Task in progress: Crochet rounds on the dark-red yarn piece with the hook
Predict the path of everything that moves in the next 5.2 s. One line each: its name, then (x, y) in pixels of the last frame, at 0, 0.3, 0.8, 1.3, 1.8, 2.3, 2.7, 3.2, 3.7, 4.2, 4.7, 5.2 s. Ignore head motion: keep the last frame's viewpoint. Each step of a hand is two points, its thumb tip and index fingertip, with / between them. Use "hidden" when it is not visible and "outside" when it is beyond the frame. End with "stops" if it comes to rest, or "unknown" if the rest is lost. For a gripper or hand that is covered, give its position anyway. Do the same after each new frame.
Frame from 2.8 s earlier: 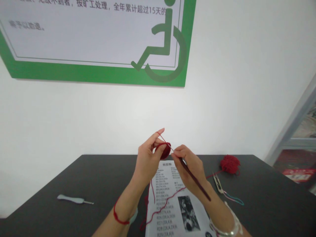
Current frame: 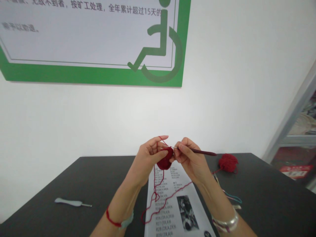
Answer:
dark-red crocheted piece: (165, 159) (166, 158) (165, 158) (165, 155) (165, 159) (163, 154) (163, 153) (167, 157) (167, 158) (160, 157) (157, 161) (166, 157)
crochet hook with dark wooden handle: (194, 151) (197, 152) (200, 160) (195, 167) (186, 174) (194, 159) (193, 170) (192, 150) (189, 168) (197, 158) (198, 154) (195, 151)
left hand: (171, 151)/(169, 138) (170, 152)/(168, 136) (169, 149)/(165, 135) (167, 146)/(163, 135) (172, 153)/(171, 139) (165, 145)/(162, 131) (162, 146)/(165, 134) (168, 149)/(166, 132) (172, 149)/(170, 136) (167, 150)/(167, 138) (166, 155)/(170, 145) (170, 150)/(168, 139)
right hand: (179, 145)/(183, 151) (179, 149)/(183, 153) (178, 153)/(182, 156) (175, 151)/(176, 158) (170, 159)/(170, 165) (174, 149)/(177, 155) (172, 153)/(174, 158) (177, 147)/(181, 152) (173, 153)/(174, 158) (177, 154)/(182, 155) (181, 155)/(188, 157) (180, 145)/(183, 150)

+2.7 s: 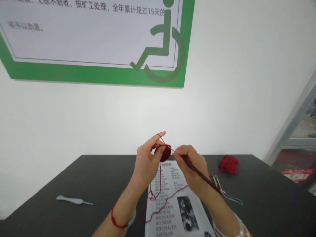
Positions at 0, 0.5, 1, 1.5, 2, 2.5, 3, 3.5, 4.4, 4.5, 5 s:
dark-red crocheted piece: (165, 153) (169, 157) (169, 158) (163, 157) (160, 161) (168, 158) (167, 157) (168, 154) (166, 153) stops
crochet hook with dark wooden handle: (196, 170) (195, 151) (192, 169) (199, 158) (201, 155) (198, 151) (202, 158) (195, 171) (196, 159) (193, 169) (201, 160)
left hand: (165, 146)/(168, 134) (171, 149)/(169, 132) (175, 149)/(172, 136) (170, 150)/(169, 138) (169, 155)/(172, 145) (172, 151)/(171, 139) (170, 148)/(169, 139) (168, 147)/(168, 139) (167, 146)/(167, 133) (166, 145)/(168, 134) (164, 147)/(168, 148)
right hand: (175, 153)/(176, 158) (179, 147)/(184, 153) (175, 154)/(176, 158) (180, 154)/(185, 155) (183, 156)/(190, 157) (183, 145)/(185, 150) (180, 151)/(185, 155) (175, 153)/(176, 158) (177, 150)/(181, 156) (174, 154)/(176, 157) (177, 153)/(182, 158)

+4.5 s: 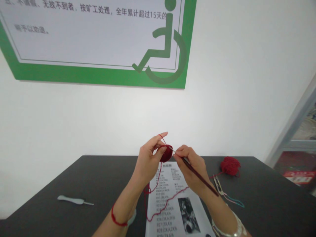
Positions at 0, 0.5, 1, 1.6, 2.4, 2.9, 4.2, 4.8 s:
dark-red crocheted piece: (166, 153) (165, 154) (171, 161) (163, 162) (169, 159) (168, 159) (166, 155) (170, 159)
crochet hook with dark wooden handle: (193, 170) (201, 161) (186, 177) (202, 159) (200, 154) (202, 159) (202, 168) (198, 161)
left hand: (167, 146)/(168, 134) (165, 148)/(169, 148) (177, 152)/(175, 139) (170, 155)/(172, 142) (174, 151)/(173, 140) (173, 150)/(171, 140) (167, 148)/(170, 137) (175, 152)/(174, 137)
right hand: (174, 155)/(176, 158) (178, 154)/(182, 159) (176, 158)/(175, 165) (182, 156)/(189, 157) (183, 147)/(186, 153) (181, 153)/(185, 157) (178, 155)/(180, 161) (177, 152)/(181, 156)

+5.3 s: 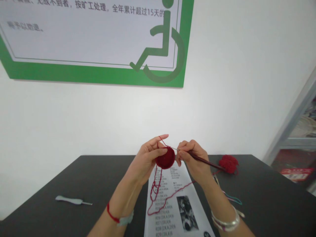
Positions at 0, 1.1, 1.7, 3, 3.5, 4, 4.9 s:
dark-red crocheted piece: (165, 158) (157, 167) (166, 160) (166, 161) (164, 155) (169, 158) (159, 164)
crochet hook with dark wooden handle: (198, 158) (201, 160) (198, 152) (189, 176) (185, 180) (196, 163) (201, 163)
left hand: (169, 149)/(169, 136) (166, 160)/(172, 151) (171, 151)/(170, 138) (174, 154)/(172, 141) (166, 148)/(165, 135) (176, 152)/(173, 137) (166, 155)/(170, 145)
right hand: (179, 153)/(183, 155) (183, 162)/(191, 163) (183, 147)/(187, 153) (172, 159)/(172, 166) (171, 160)/(170, 170) (175, 152)/(178, 157) (179, 160)/(185, 162)

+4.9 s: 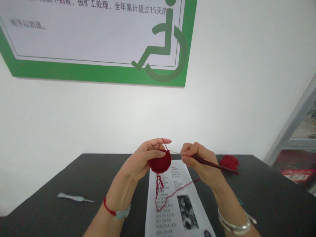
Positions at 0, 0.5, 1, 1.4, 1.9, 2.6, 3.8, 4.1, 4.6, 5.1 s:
dark-red crocheted piece: (160, 162) (171, 155) (169, 158) (168, 156) (168, 155) (167, 157) (166, 151) (166, 152) (172, 157) (165, 154)
crochet hook with dark wooden handle: (203, 161) (199, 154) (204, 156) (206, 165) (195, 170) (192, 166) (190, 174) (202, 159) (193, 169) (201, 158)
left hand: (167, 153)/(171, 143) (175, 149)/(174, 140) (173, 150)/(172, 140) (172, 148)/(170, 138) (173, 148)/(171, 139) (174, 148)/(171, 137) (168, 144)/(166, 131) (166, 146)/(171, 142) (179, 151)/(175, 136) (171, 146)/(168, 133)
right hand: (181, 158)/(187, 161) (181, 147)/(184, 150) (183, 151)/(189, 154) (181, 154)/(185, 159) (175, 153)/(177, 157) (174, 153)/(174, 153) (176, 158)/(175, 163) (180, 152)/(185, 155) (175, 154)/(175, 157) (182, 152)/(184, 154)

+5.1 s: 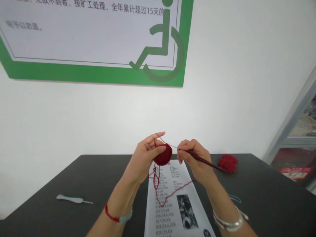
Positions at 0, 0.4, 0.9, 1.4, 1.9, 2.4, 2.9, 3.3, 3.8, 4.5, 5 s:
dark-red crocheted piece: (163, 155) (160, 159) (157, 162) (166, 157) (165, 158) (165, 156) (166, 160) (164, 152) (163, 152) (166, 156) (161, 158)
crochet hook with dark wooden handle: (198, 158) (201, 160) (200, 157) (197, 151) (201, 158) (198, 167) (186, 175) (195, 162) (200, 163) (193, 168) (201, 161)
left hand: (169, 146)/(166, 134) (167, 152)/(169, 141) (166, 157)/(171, 148) (172, 152)/(172, 141) (170, 151)/(169, 140) (169, 149)/(168, 139) (173, 153)/(173, 141) (166, 145)/(164, 132) (164, 146)/(168, 138) (172, 149)/(171, 136) (168, 151)/(169, 139)
right hand: (180, 152)/(182, 154) (180, 157)/(183, 159) (184, 159)/(190, 159) (181, 147)/(183, 150) (180, 152)/(184, 155) (176, 155)/(178, 159) (171, 158)/(168, 166) (175, 152)/(176, 155) (178, 155)/(181, 158) (173, 156)/(176, 158) (179, 156)/(183, 159)

